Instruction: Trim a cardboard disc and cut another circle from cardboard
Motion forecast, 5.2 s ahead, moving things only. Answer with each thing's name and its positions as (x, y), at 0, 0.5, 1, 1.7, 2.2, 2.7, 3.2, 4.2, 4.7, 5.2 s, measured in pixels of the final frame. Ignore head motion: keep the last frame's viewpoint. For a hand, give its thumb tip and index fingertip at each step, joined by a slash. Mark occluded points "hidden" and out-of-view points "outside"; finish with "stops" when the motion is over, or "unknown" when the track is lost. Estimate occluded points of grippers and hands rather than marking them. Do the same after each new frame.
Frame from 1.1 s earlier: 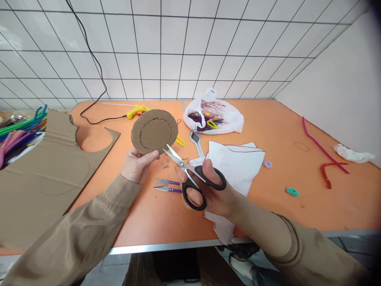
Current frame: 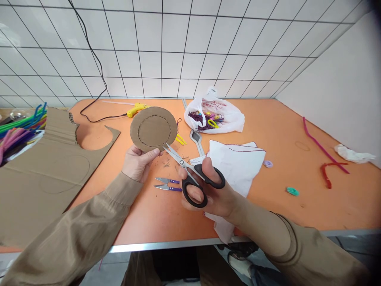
right hand: (205, 156)/(182, 178) (203, 155)/(183, 180) (201, 154)/(180, 177) (199, 155)/(181, 179) (201, 153)/(182, 175) (197, 154)/(181, 178) (194, 154)/(182, 175) (198, 157)/(186, 178) (190, 174)/(180, 184) (187, 170)/(184, 185)

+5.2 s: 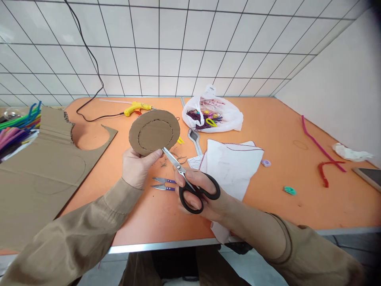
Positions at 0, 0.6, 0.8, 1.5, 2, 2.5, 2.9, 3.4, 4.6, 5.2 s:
cardboard disc: (154, 133) (156, 133) (156, 134) (156, 134) (142, 131) (148, 131) (153, 132) (157, 133) (159, 136) (163, 137)
black-handled scissors: (183, 173) (184, 176) (183, 176) (182, 175) (182, 175) (193, 163) (181, 175) stops
left hand: (164, 150)/(159, 146) (165, 151)/(160, 144) (165, 151)/(160, 145) (164, 150)/(159, 144) (153, 144)/(147, 135) (149, 141)/(150, 136) (157, 144)/(156, 141) (161, 147)/(159, 144) (161, 149)/(159, 147) (163, 151)/(161, 149)
right hand: (183, 171)/(181, 186) (183, 174)/(182, 190) (186, 175)/(179, 188) (184, 172)/(182, 191) (178, 199)/(181, 198) (185, 184)/(180, 172) (197, 167)/(175, 190) (198, 164)/(176, 189) (197, 160)/(177, 185) (193, 164)/(178, 188)

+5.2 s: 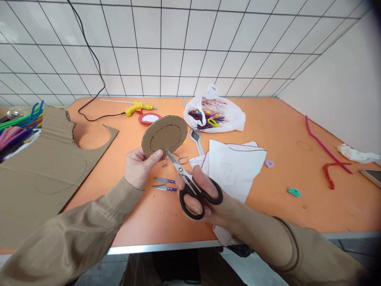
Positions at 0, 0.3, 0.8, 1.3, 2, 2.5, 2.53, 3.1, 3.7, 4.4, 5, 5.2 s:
cardboard disc: (164, 137) (164, 136) (160, 133) (151, 129) (161, 130) (163, 131) (163, 131) (164, 133) (166, 135) (156, 132) (161, 133) (162, 133)
left hand: (165, 150)/(162, 149) (164, 150)/(161, 149) (159, 145)/(158, 142) (148, 137)/(153, 136) (158, 143)/(161, 143) (164, 148)/(162, 145) (165, 149)/(162, 146) (167, 153)/(164, 148) (166, 153)/(163, 149) (159, 147)/(156, 142) (164, 150)/(159, 146) (165, 151)/(160, 147)
right hand: (194, 164)/(179, 188) (193, 166)/(181, 190) (197, 168)/(183, 191) (184, 216)/(181, 196) (204, 166)/(183, 194) (206, 162)/(186, 189) (206, 162)/(186, 189) (204, 160)/(183, 188) (199, 162)/(186, 190) (197, 164)/(180, 189) (199, 161)/(182, 185) (200, 158)/(183, 184)

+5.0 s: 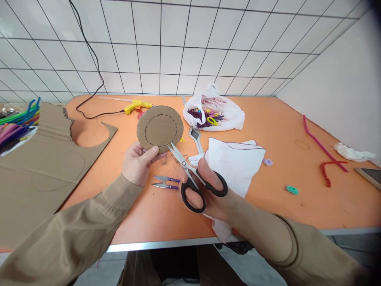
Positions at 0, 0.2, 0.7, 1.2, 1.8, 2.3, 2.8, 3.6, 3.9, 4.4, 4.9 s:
left hand: (164, 147)/(159, 143) (164, 148)/(159, 144) (164, 149)/(159, 145) (166, 147)/(161, 144) (167, 150)/(160, 147) (169, 150)/(161, 145) (167, 151)/(162, 144) (168, 152)/(164, 146) (166, 148)/(163, 145) (165, 146)/(162, 147) (168, 150)/(165, 149)
right hand: (199, 158)/(182, 182) (200, 154)/(183, 181) (195, 163)/(181, 185) (203, 155)/(186, 183) (198, 157)/(188, 184) (202, 156)/(188, 184) (202, 152)/(192, 181) (197, 162)/(184, 187) (196, 161)/(184, 186) (199, 160)/(184, 187) (202, 155)/(188, 182)

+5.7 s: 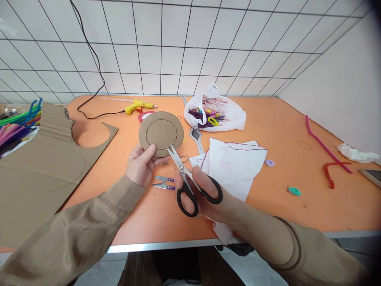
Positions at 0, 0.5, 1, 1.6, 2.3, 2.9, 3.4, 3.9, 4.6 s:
left hand: (159, 143)/(157, 142) (166, 150)/(161, 140) (166, 148)/(159, 143) (167, 151)/(161, 144) stops
right hand: (192, 164)/(179, 187) (197, 159)/(179, 185) (199, 162)/(180, 188) (200, 158)/(181, 185) (195, 162)/(183, 188) stops

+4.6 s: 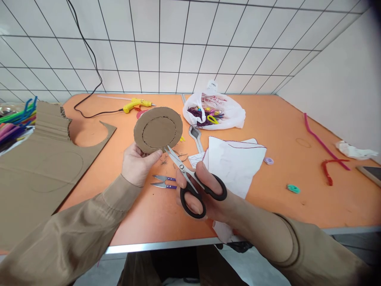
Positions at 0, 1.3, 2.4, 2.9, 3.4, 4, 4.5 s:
right hand: (197, 160)/(181, 187) (191, 161)/(182, 186) (188, 171)/(178, 191) (184, 172)/(178, 192) (194, 168)/(182, 191) (191, 165)/(181, 189) (195, 162)/(182, 186)

